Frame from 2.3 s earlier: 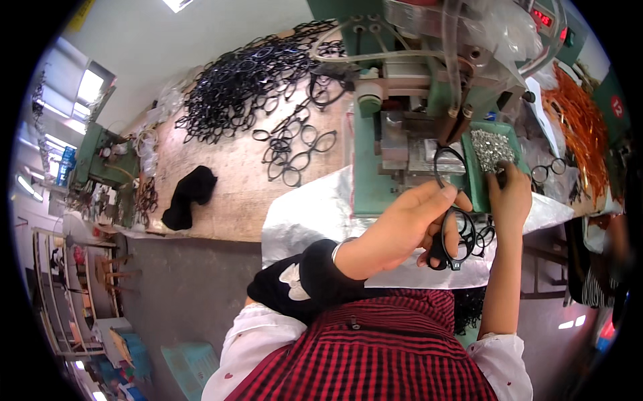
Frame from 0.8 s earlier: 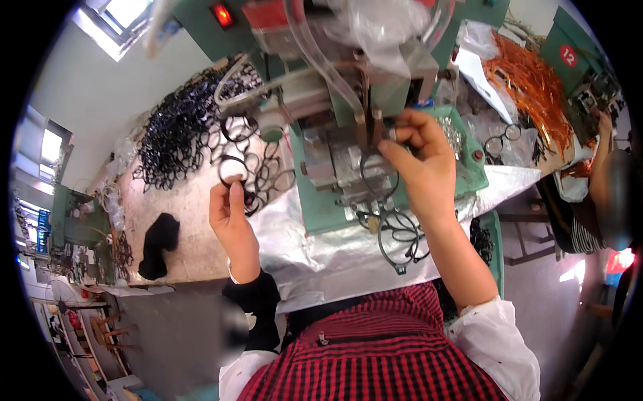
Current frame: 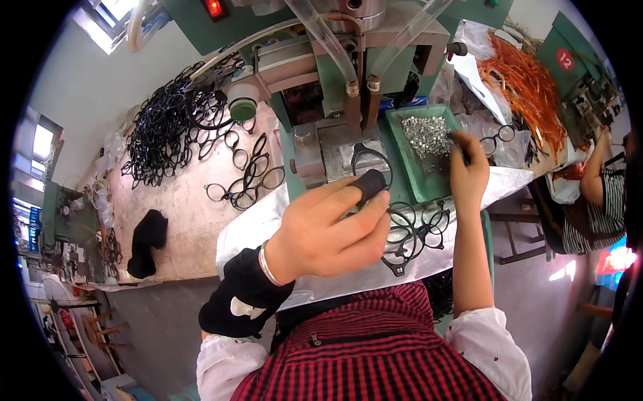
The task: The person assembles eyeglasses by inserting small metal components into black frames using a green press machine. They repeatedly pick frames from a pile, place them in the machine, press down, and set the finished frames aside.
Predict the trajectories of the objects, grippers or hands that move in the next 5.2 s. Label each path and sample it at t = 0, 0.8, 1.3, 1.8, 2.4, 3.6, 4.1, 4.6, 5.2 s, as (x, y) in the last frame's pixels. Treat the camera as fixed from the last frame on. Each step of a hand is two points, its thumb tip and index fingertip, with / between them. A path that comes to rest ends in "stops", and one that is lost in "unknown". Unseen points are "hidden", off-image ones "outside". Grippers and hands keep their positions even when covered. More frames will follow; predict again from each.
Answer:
black eyeglass frame: hidden hidden (224, 153) (240, 175) (374, 204) (374, 205) (374, 205) hidden hidden
black eyeglass frame: hidden hidden hidden hidden hidden hidden (223, 180) (228, 103) (377, 202)
left hand: (371, 223)/(378, 219) (216, 151)/(214, 145) (228, 146)/(227, 153) (231, 179)/(231, 177) (367, 218)/(371, 214) (203, 177)/(199, 179) (211, 172)/(214, 172) (216, 130)/(206, 114) (367, 226)/(373, 220)
right hand: (449, 149)/(452, 135) (438, 142)/(437, 134) (465, 183)/(466, 175) (373, 144)/(386, 110) (447, 143)/(449, 118) (465, 181)/(467, 173) (371, 139)/(382, 109) (370, 149)/(380, 103) (444, 168)/(446, 162)

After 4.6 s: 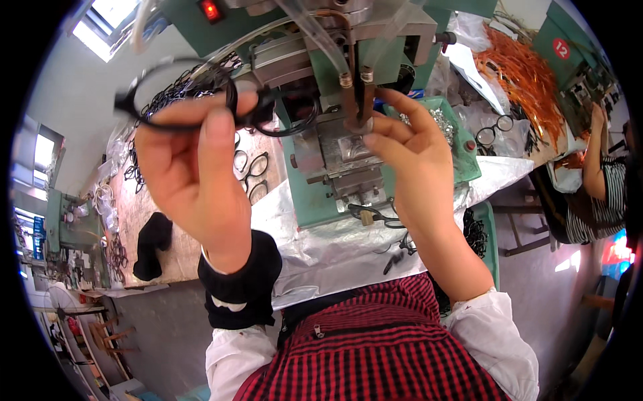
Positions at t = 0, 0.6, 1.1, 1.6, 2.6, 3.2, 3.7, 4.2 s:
black eyeglass frame: (229, 100) (380, 194) (394, 188) (394, 188) hidden hidden hidden hidden
black eyeglass frame: (246, 177) (246, 177) (246, 177) (246, 177) (352, 227) (382, 195) stops
left hand: (219, 125)/(209, 109) (370, 216)/(376, 210) (215, 200)/(216, 198) (234, 163)/(233, 151) (337, 191)/(356, 189) (359, 209)/(378, 223) (229, 174)/(228, 174) (241, 181)/(236, 182)
right hand: (371, 140)/(379, 96) (445, 159)/(447, 153) (433, 144)/(433, 136) (450, 172)/(450, 161) (402, 138)/(402, 104) (450, 158)/(453, 157) (436, 147)/(438, 137) (436, 168)/(437, 156)

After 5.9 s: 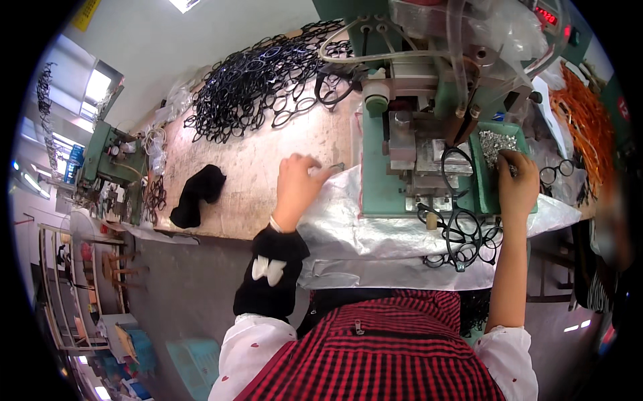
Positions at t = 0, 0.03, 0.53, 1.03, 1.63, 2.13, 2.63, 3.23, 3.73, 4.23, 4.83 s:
black eyeglass frame: hidden hidden (293, 117) (320, 142) (351, 81) (456, 200) (457, 203) (457, 203) (457, 203) hidden hidden
black eyeglass frame: hidden hidden hidden hidden hidden (302, 145) (302, 145) (324, 105) (311, 155) (355, 137) (470, 199)
left hand: (324, 170)/(316, 170) (321, 170)/(314, 170) (297, 121)/(294, 119) (315, 140)/(314, 141) (379, 116)/(382, 91) (455, 182)/(464, 207) (414, 266)/(415, 250) (323, 103)/(317, 106) (314, 159)/(311, 156) (398, 134)/(396, 127) (452, 194)/(455, 214)
right hand: (503, 158)/(506, 154) (503, 157)/(505, 152) (521, 189)/(524, 181) (466, 145)/(476, 122) (458, 152)/(473, 113) (517, 175)/(521, 165) (508, 179)/(510, 176) (513, 194)/(515, 187) (459, 146)/(472, 118) (464, 156)/(471, 120) (507, 162)/(509, 157)

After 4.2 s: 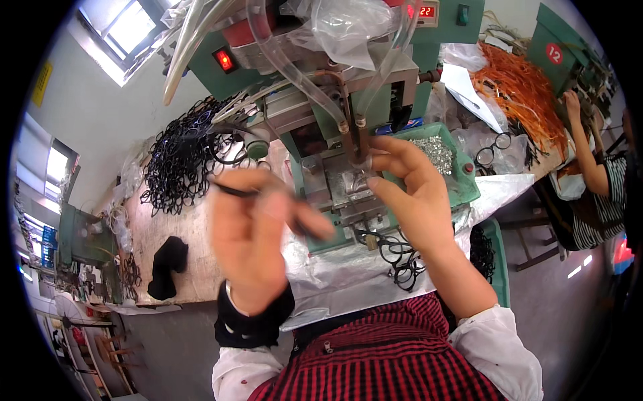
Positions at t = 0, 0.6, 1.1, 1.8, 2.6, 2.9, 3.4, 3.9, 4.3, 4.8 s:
black eyeglass frame: (266, 195) (402, 211) (409, 216) (418, 223) hidden hidden hidden hidden hidden hidden
bunch of black eyeglass frames: hidden (228, 124) (275, 92) (246, 189) (232, 206) (232, 206) (232, 206) (232, 206) (227, 206) (230, 213)
black eyeglass frame: hidden hidden hidden hidden (221, 195) (302, 231) (379, 224) stops
left hand: (287, 189)/(288, 182) (372, 217)/(382, 232) (292, 81)/(288, 74) (272, 166)/(261, 158) (200, 197)/(200, 153) (311, 216)/(313, 203) (378, 239)/(384, 231) (220, 240)/(216, 231) (256, 212)/(260, 204) (257, 195)/(257, 192)
right hand: (376, 178)/(378, 142) (439, 161)/(440, 156) (472, 183)/(484, 174) (431, 169)/(430, 161) (366, 166)/(376, 134) (386, 188)/(388, 137) (436, 164)/(439, 154) (443, 159)/(441, 152) (458, 178)/(458, 169) (380, 160)/(387, 128)

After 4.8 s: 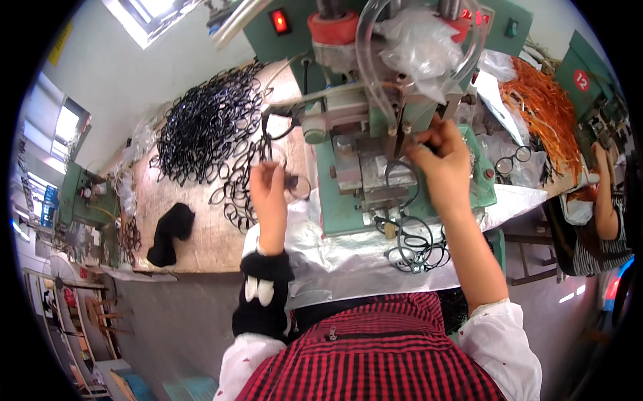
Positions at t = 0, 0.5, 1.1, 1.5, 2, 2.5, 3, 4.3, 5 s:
black eyeglass frame: (281, 172) (295, 112) (407, 213) (405, 215) (405, 215) (405, 215) (405, 215) hidden hidden
black eyeglass frame: hidden hidden hidden hidden hidden hidden hidden (248, 167) (406, 213)
left hand: (279, 170)/(278, 167) (275, 144)/(268, 126) (401, 229)/(406, 227) (365, 221)/(358, 207) (334, 177)/(330, 167) (259, 153)/(265, 147) (220, 158)/(219, 151) (258, 176)/(250, 161) (389, 206)/(401, 217)
right hand: (414, 152)/(424, 122) (402, 157)/(414, 121) (460, 160)/(465, 160) (454, 165)/(459, 162) (464, 159)/(465, 156) (464, 177)/(466, 170) (403, 158)/(415, 127) (488, 176)/(484, 174) (445, 156)/(446, 148)

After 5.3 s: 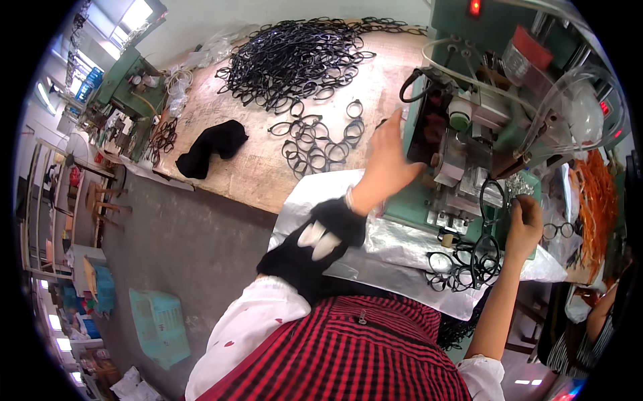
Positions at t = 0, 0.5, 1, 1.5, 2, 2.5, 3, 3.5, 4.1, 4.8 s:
black eyeglass frame: (354, 121) (358, 116) (353, 102) (498, 96) (494, 215) (490, 228) (488, 230) (488, 230) hidden hidden
black eyeglass frame: hidden hidden hidden hidden hidden hidden (295, 124) (298, 123) (430, 104) (500, 225)
left hand: (417, 156)/(397, 111) (353, 110)/(364, 107) (352, 107)/(350, 104) (479, 101)/(482, 81) (478, 234)/(488, 229) (457, 231)/(467, 221) (408, 160)/(406, 135) (320, 134)/(308, 137) (402, 105)/(406, 86) (474, 240)/(485, 238)
right hand: (519, 204)/(521, 199) (516, 198)/(519, 191) (509, 187)/(522, 169) (506, 176)/(521, 154) (523, 204)/(527, 203) (533, 214)/(534, 212) (528, 201)/(528, 194) (518, 236)/(521, 231) (500, 175)/(514, 153) (519, 232)/(526, 227)

